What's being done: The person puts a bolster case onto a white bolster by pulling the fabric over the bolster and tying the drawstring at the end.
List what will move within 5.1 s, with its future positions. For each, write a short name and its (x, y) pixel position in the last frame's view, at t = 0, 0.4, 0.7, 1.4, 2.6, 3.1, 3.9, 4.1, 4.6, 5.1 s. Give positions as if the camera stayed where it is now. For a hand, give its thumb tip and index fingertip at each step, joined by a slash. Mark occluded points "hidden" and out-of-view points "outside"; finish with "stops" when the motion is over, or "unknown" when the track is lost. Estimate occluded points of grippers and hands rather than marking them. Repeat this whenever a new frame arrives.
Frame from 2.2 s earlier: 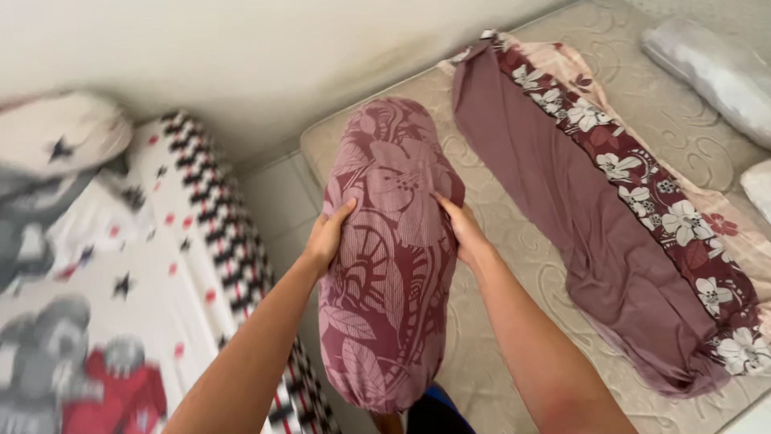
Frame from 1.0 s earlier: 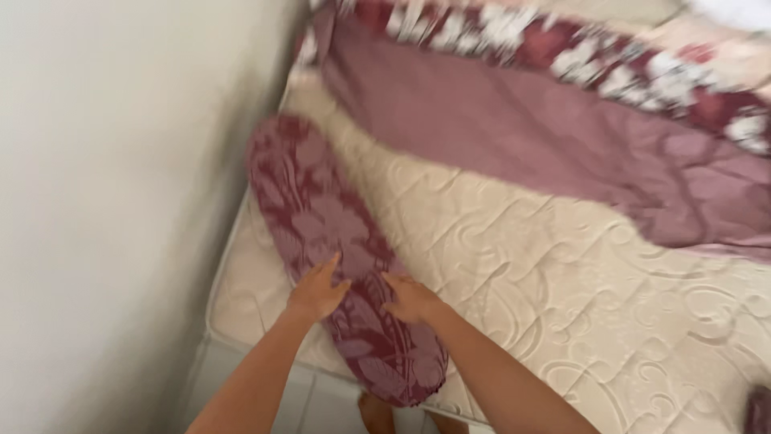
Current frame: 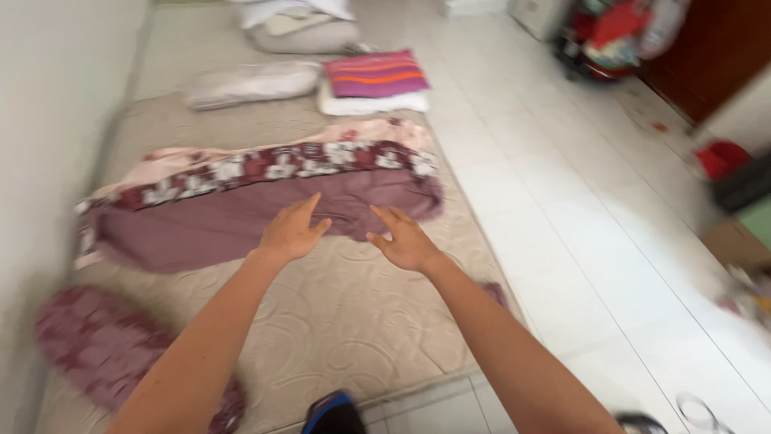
mauve patterned bolster case: (494, 293) (494, 293) (494, 293) (494, 293) (497, 299) (563, 123) (521, 24) (505, 13) (460, 0) (430, 25)
left hand: (328, 221)/(315, 192) (438, 158)/(429, 137) (482, 146)/(474, 131) (475, 207)/(451, 203) (539, 352)/(523, 364) (581, 100)/(568, 109) (503, 10)/(485, 13) outside outside (430, 20)/(431, 42)
right hand: (369, 237)/(374, 206) (484, 169)/(483, 152) (532, 153)/(529, 141) (524, 194)/(513, 189) (501, 271)/(489, 281) (553, 86)/(545, 88) outside outside outside outside

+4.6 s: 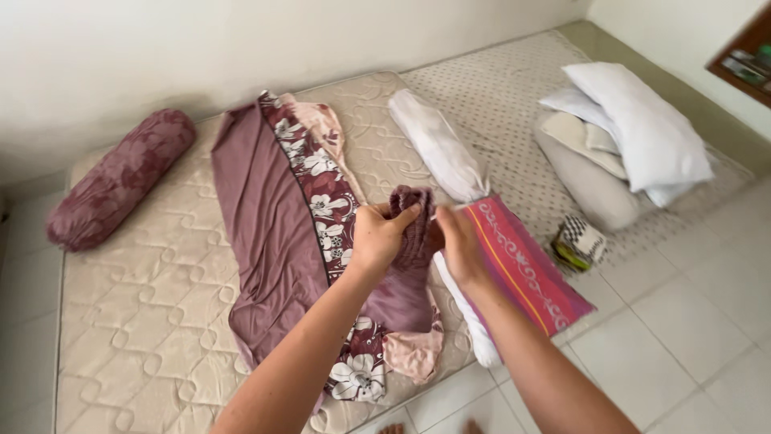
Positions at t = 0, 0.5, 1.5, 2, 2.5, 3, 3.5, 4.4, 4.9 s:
mauve patterned bolster case: (407, 253) (398, 229) (356, 278) (229, 234) (263, 305) (290, 325) (297, 289) (326, 275) (331, 290)
left hand: (414, 207)/(419, 215) (282, 211)/(282, 230) (293, 225)/(296, 219) (109, 203)/(117, 179) (209, 316)/(213, 298) (256, 322)/(249, 279) (249, 284)/(253, 249) (273, 271)/(286, 225) (264, 303)/(249, 271)
right hand: (443, 208)/(425, 216) (454, 164)/(441, 163) (357, 233)/(343, 228) (309, 144)/(304, 148) (311, 286)/(308, 278) (321, 284)/(318, 283) (359, 281)/(366, 272) (371, 272)/(379, 264) (364, 259)/(338, 249)

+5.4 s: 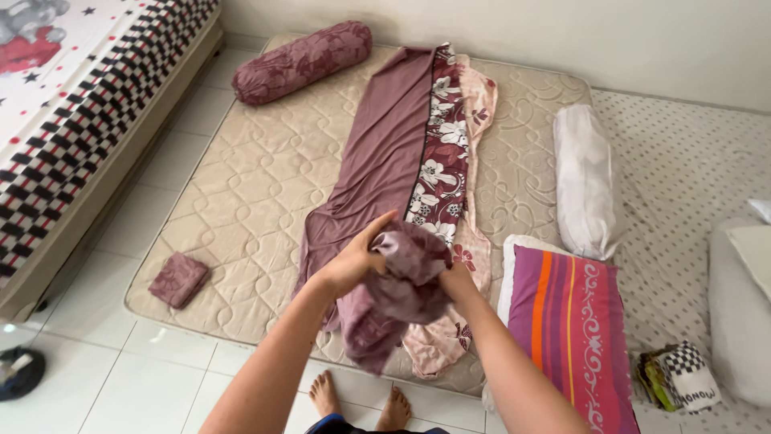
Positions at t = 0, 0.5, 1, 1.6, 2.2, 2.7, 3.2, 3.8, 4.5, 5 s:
mauve patterned bolster case: (404, 277) (381, 273) (373, 265) (345, 257) (309, 245) (337, 246) (339, 256) (320, 261) (366, 244) (398, 254)
left hand: (382, 270)/(394, 211) (338, 247)/(327, 231) (354, 252)/(346, 205) (301, 235)/(319, 201) (275, 223)/(266, 195) (311, 238)/(305, 190) (295, 245)/(314, 224) (280, 229)/(277, 203) (322, 229)/(327, 185) (366, 235)/(388, 216)
right hand: (430, 271)/(430, 266) (419, 279)/(399, 252) (402, 274)/(399, 265) (399, 267)/(409, 260) (324, 267)/(319, 254) (373, 254)/(375, 247) (390, 268)/(399, 256) (345, 274)/(323, 240) (400, 241)/(385, 230) (442, 260)/(446, 256)

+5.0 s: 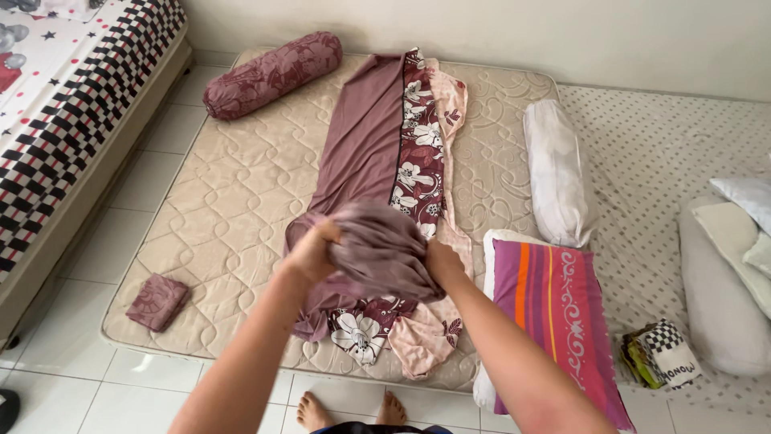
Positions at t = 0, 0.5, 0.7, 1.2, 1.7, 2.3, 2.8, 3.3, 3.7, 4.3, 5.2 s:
mauve patterned bolster case: (379, 251) (381, 254) (385, 244) (343, 244) (338, 238) (284, 236) (298, 229) (321, 222) (354, 214) (348, 267) (365, 307)
left hand: (345, 232)/(366, 213) (336, 235)/(328, 214) (352, 236)/(363, 221) (306, 228)/(304, 190) (297, 243)/(307, 184) (261, 215)/(274, 201) (252, 226)/(268, 221) (287, 216)/(290, 210) (315, 207)/(315, 194) (309, 258)/(312, 250) (341, 293)/(333, 290)
right hand: (425, 255)/(428, 251) (407, 261)/(385, 234) (423, 266)/(435, 254) (360, 241)/(347, 222) (377, 245)/(389, 239) (296, 244)/(300, 215) (347, 236)/(367, 214) (362, 235)/(347, 225) (399, 218)/(393, 207) (398, 255)/(385, 245) (407, 321)/(408, 301)

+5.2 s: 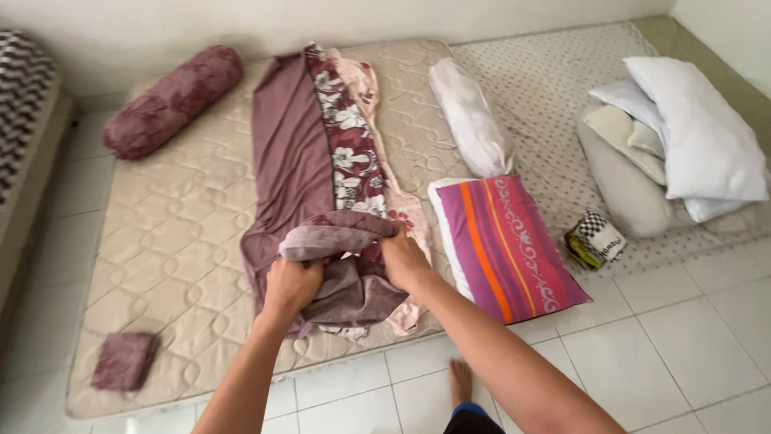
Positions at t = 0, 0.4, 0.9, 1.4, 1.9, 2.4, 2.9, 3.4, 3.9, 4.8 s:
mauve patterned bolster case: (343, 265) (374, 227) (344, 214) (333, 224) (311, 196) (267, 234) (251, 253) (247, 256) (249, 244) (272, 277)
white bolster: (470, 117) (470, 117) (474, 110) (470, 118) (429, 136) (357, 210) (340, 242) (347, 264) (375, 277) (384, 275)
left hand: (316, 259)/(308, 260) (357, 236)/(347, 225) (358, 222)/(347, 217) (333, 222)/(321, 216) (310, 197)/(297, 190) (260, 238)/(258, 230) (242, 260)/(236, 242) (242, 263)/(230, 248) (264, 251)/(260, 240) (258, 291)/(256, 282)
right hand: (385, 264)/(381, 248) (407, 228)/(400, 212) (487, 175)/(498, 174) (465, 155)/(471, 157) (399, 151)/(409, 159) (315, 260)/(331, 271) (356, 262)/(314, 248) (353, 263)/(345, 258) (367, 278)/(367, 273) (347, 251)/(358, 220)

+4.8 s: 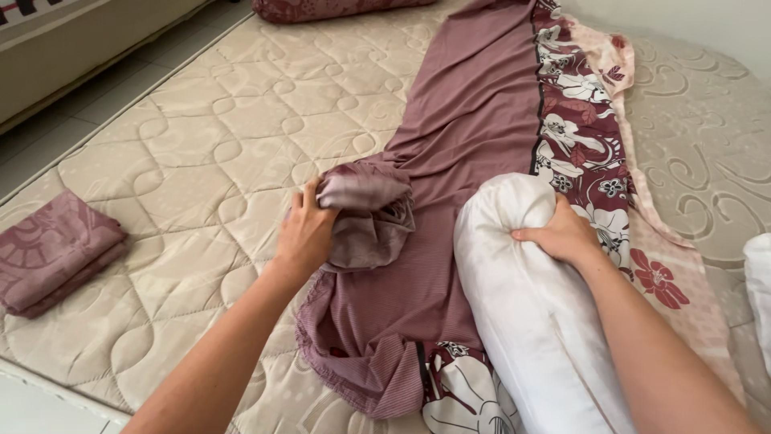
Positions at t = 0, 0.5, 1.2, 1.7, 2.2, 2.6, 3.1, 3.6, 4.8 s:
mauve patterned bolster case: (365, 215) (328, 212) (295, 229) (286, 226) (318, 200) (321, 212) (317, 209) (320, 205) (323, 207)
white bolster: (548, 325) (462, 311) (446, 308) (442, 310) (448, 318) (454, 321) (457, 314) (458, 316) (478, 318)
left hand: (329, 228)/(336, 209) (342, 232)/(334, 190) (309, 195)/(302, 212) (306, 192)/(295, 203) (353, 232)/(354, 204) (343, 248)/(322, 244) (323, 251)/(312, 242) (320, 257)/(305, 245) (375, 241)/(339, 237)
right hand: (515, 238)/(558, 193) (403, 206)/(417, 141) (344, 248)/(349, 202) (352, 263)/(343, 240) (348, 266)/(337, 237) (356, 252)/(352, 211) (350, 257)/(359, 212) (363, 229)/(369, 212) (413, 210)/(409, 205)

